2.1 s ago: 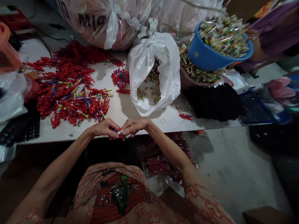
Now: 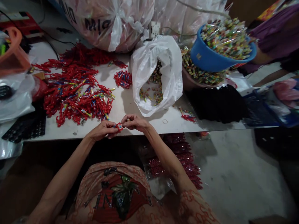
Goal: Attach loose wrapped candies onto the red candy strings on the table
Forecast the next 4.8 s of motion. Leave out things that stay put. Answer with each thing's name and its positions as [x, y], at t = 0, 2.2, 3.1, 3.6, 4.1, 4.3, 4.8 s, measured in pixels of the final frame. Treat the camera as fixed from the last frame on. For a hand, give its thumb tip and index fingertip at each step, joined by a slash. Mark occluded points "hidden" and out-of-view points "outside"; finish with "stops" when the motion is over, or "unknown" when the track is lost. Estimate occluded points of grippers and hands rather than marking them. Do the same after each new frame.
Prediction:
red candy string: hidden [116, 95] [124, 124] [105, 111] hidden hidden hidden
red candy string: hidden [127, 97] [127, 97] [127, 97] [128, 99] [129, 100] [105, 112]
left hand: [120, 130]/[119, 133] [122, 93]/[123, 96] [127, 125]/[124, 129] [106, 112]/[105, 109] [130, 101]/[132, 102] [128, 104]/[129, 104] [111, 109]/[108, 109]
right hand: [122, 126]/[122, 124] [135, 112]/[138, 108] [128, 122]/[127, 120] [126, 108]/[126, 102] [146, 98]/[146, 96] [148, 101]/[148, 94] [125, 107]/[124, 104]

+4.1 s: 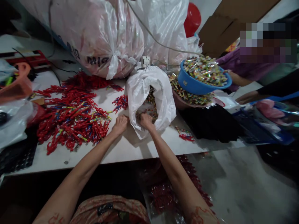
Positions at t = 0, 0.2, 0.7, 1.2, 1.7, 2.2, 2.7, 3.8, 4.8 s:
red candy string: [124, 120] [124, 121] [99, 138] [104, 137] [105, 139] [98, 138] hidden hidden hidden
small bunch of red candy strings: hidden hidden hidden hidden hidden hidden hidden [122, 128] [110, 131]
handful of wrapped candies: hidden hidden hidden hidden hidden hidden hidden [138, 122] [126, 128]
left hand: [125, 121]/[128, 122] [123, 125]/[125, 125] [105, 135]/[102, 134] [107, 131]/[105, 131] [104, 133]/[102, 135] [98, 127]/[95, 133] [113, 108]/[114, 104] [123, 129]/[121, 125] [112, 122]/[113, 123]
right hand: [141, 118]/[141, 116] [144, 121]/[143, 114] [120, 132]/[120, 127] [111, 136]/[113, 133] [108, 136]/[109, 133] [100, 133]/[101, 126] [143, 118]/[141, 115] [134, 122]/[136, 119] [121, 127]/[123, 131]

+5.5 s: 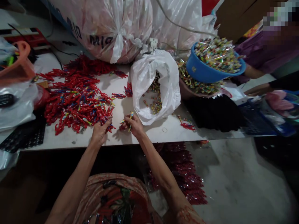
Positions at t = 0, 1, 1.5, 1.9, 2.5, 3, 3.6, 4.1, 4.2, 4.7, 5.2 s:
red and blue candy string: hidden hidden [124, 126] [126, 121] [120, 132] [104, 126] hidden hidden hidden hidden hidden
handful of wrapped candies: [128, 121] [120, 124] [132, 124] [137, 125] hidden hidden hidden hidden hidden hidden hidden
left hand: [113, 119]/[111, 118] [109, 118]/[107, 122] [118, 121]/[117, 117] [125, 125]/[126, 124] [122, 134]/[119, 134] [108, 127]/[107, 126] [121, 97]/[125, 98] unknown
right hand: [123, 116]/[125, 117] [113, 122]/[114, 125] [131, 124]/[130, 125] [137, 125]/[138, 125] [124, 126]/[125, 127] [115, 123]/[115, 118] [135, 127]/[132, 125] [124, 121]/[125, 122] [124, 120]/[123, 122] [120, 122]/[120, 122] [120, 121]/[120, 120]

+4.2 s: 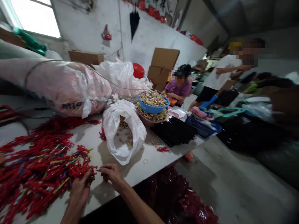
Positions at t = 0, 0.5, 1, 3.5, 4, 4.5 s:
bundle of red and blue candy strings: [102, 135] [102, 135] [102, 135] [90, 169] [90, 173] [85, 180]
right hand: [98, 168]/[98, 170] [94, 171]/[94, 171] [93, 171]/[94, 169] [91, 171]/[95, 169] [104, 162]/[103, 160] [101, 169]/[102, 173]

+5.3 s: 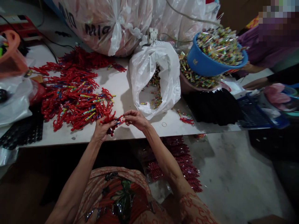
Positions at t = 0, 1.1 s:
right hand: [124, 117]/[124, 116] [145, 99]/[144, 98]

